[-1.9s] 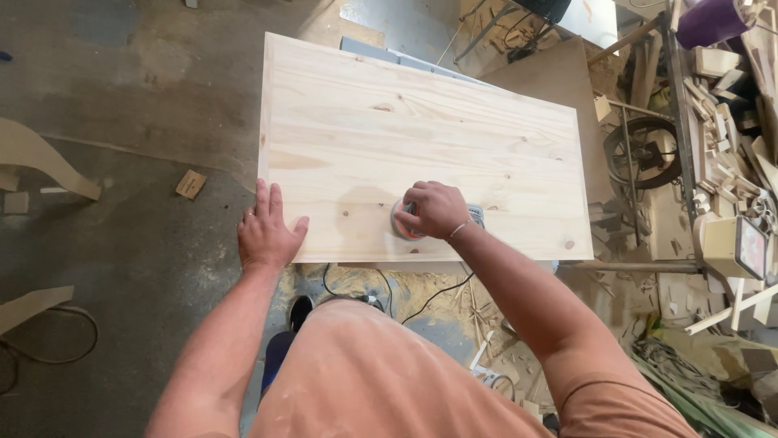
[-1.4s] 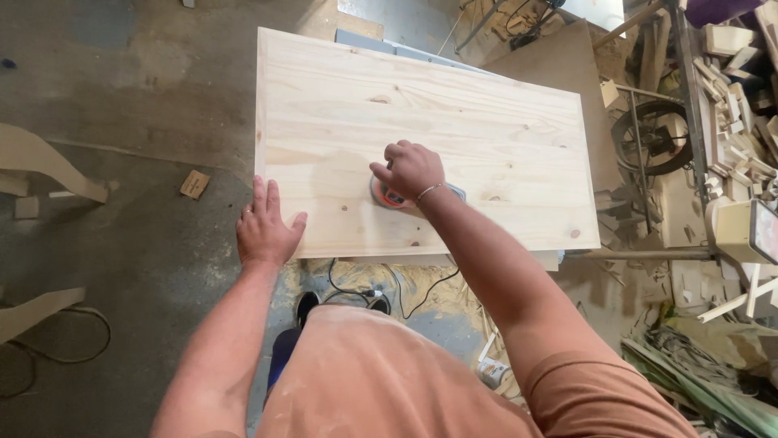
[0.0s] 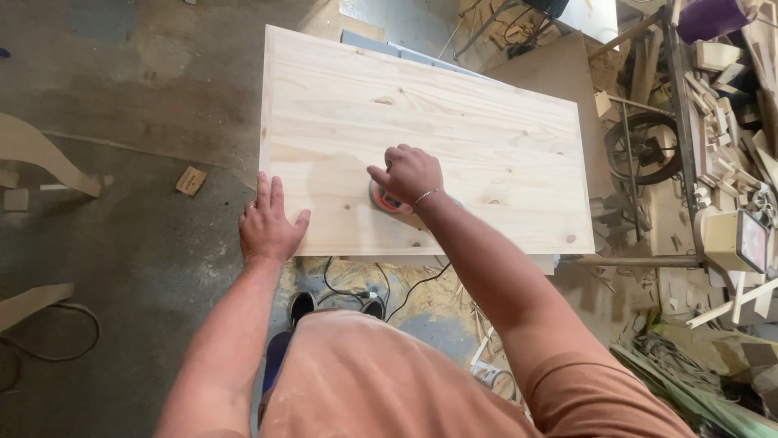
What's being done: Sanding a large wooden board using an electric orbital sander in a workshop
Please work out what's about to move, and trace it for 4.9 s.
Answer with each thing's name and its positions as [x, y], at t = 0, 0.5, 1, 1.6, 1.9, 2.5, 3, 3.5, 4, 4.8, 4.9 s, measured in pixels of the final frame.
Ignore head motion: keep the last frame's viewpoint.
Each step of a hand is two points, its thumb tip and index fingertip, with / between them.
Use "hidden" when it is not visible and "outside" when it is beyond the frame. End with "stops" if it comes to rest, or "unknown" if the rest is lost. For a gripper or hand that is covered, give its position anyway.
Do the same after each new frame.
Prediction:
orange and gray orbital sander: [400, 195] [445, 201] [466, 222] [454, 229] [449, 222] [453, 221] [465, 218] [450, 222] [423, 226] [414, 205] [418, 201]
right hand: [368, 170]/[390, 170] [427, 175]/[442, 177] [449, 207]/[460, 199] [432, 220]/[442, 211] [429, 208]/[437, 203] [438, 202]/[446, 197] [452, 195]/[464, 191] [434, 200]/[443, 198] [397, 209]/[409, 202] [392, 197]/[404, 166] [408, 195]/[418, 163]

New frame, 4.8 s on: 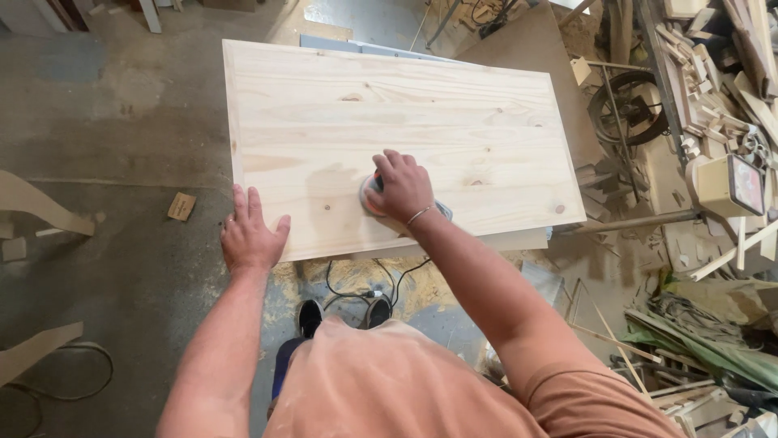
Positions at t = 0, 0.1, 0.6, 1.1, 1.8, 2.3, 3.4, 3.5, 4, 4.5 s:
orange and gray orbital sander: [391, 197] [396, 192] [447, 175] [491, 163] [524, 155] [526, 168] [476, 216] [474, 218] [442, 225] [436, 221]
left hand: [290, 222]/[254, 193] [289, 222]/[255, 193] [289, 221]/[255, 194] [296, 220]/[262, 193] [447, 265]/[434, 227] [442, 271]/[436, 236] [380, 273]/[359, 244] [365, 268]/[334, 245] [299, 227]/[261, 202] [293, 223]/[248, 198]
right hand: [368, 192]/[376, 160] [385, 188]/[389, 155] [445, 164]/[449, 140] [490, 151]/[496, 129] [522, 140]/[524, 123] [520, 160]/[522, 131] [468, 226]/[463, 188] [465, 226]/[462, 192] [429, 220]/[437, 199] [429, 215]/[438, 195]

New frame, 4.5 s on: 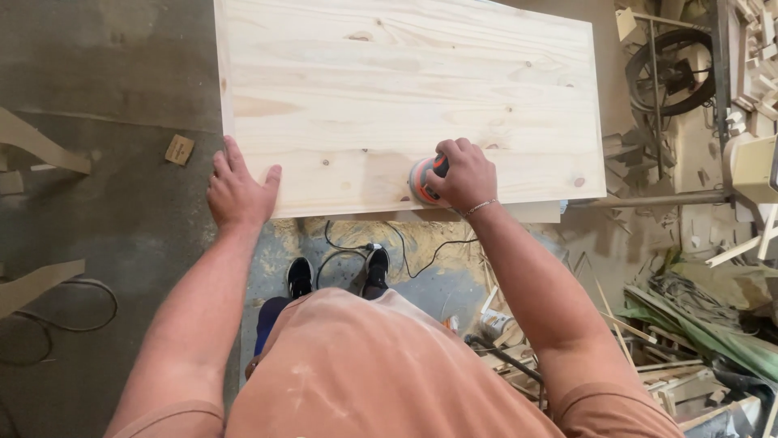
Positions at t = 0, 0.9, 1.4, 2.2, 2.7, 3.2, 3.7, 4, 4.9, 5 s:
orange and gray orbital sander: [436, 181] [419, 183] [419, 179] [413, 188] [408, 186] [405, 182] [411, 177] [407, 186] [415, 188] [418, 182]
right hand: [429, 174]/[441, 152] [411, 175]/[423, 152] [412, 170]/[424, 148] [400, 180]/[411, 157] [393, 175]/[401, 160] [389, 170]/[396, 156] [396, 160]/[404, 147] [390, 175]/[397, 159] [402, 180]/[408, 164] [409, 171]/[417, 156]

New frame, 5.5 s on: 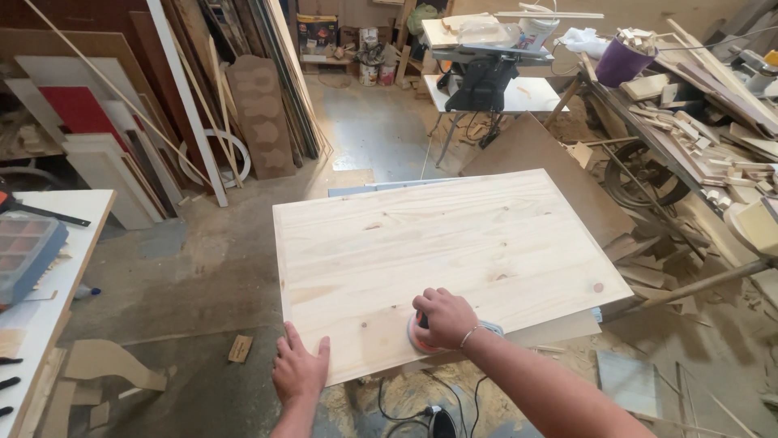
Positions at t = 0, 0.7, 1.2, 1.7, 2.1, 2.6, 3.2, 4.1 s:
orange and gray orbital sander: [435, 331] [443, 327] [446, 320] [428, 328] [436, 323] [471, 313] [447, 320] [455, 321]
right hand: [417, 326]/[420, 313] [430, 322]/[432, 308] [434, 311]/[438, 299] [409, 324]/[413, 310] [421, 316]/[425, 303] [465, 305]/[466, 291] [433, 314]/[435, 300] [444, 313]/[447, 299]

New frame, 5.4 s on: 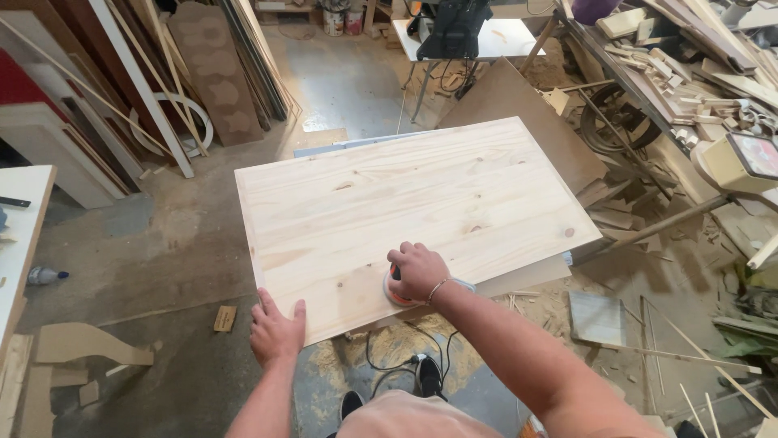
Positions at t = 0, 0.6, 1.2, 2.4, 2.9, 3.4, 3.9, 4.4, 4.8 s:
orange and gray orbital sander: [408, 283] [432, 271] [435, 267] [380, 306] [413, 296] [467, 279] [442, 278] [386, 292] [372, 284]
right hand: [392, 280]/[395, 265] [422, 262]/[424, 249] [421, 259]/[425, 241] [358, 307]/[358, 288] [400, 292]/[403, 272] [457, 269]/[462, 251] [430, 268]/[434, 250] [359, 288]/[366, 266] [347, 277]/[351, 264]

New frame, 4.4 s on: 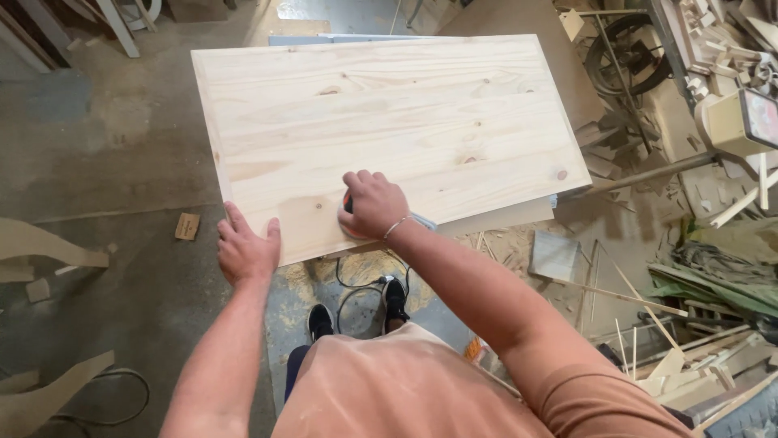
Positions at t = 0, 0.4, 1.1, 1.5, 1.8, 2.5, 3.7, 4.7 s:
orange and gray orbital sander: [367, 218] [353, 208] [457, 163] [508, 150] [525, 144] [525, 160] [440, 195] [551, 172]
left hand: [278, 225]/[229, 206] [274, 225]/[224, 205] [275, 224]/[233, 206] [413, 261]/[386, 228] [475, 245]/[462, 210] [376, 255]/[337, 227] [385, 215]/[351, 184] [427, 262]/[422, 224]
right hand: [339, 212]/[348, 188] [326, 198]/[331, 184] [456, 147]/[457, 130] [508, 130]/[513, 113] [522, 124]/[526, 106] [521, 145]/[522, 129] [429, 192]/[431, 172] [552, 157]/[560, 135]

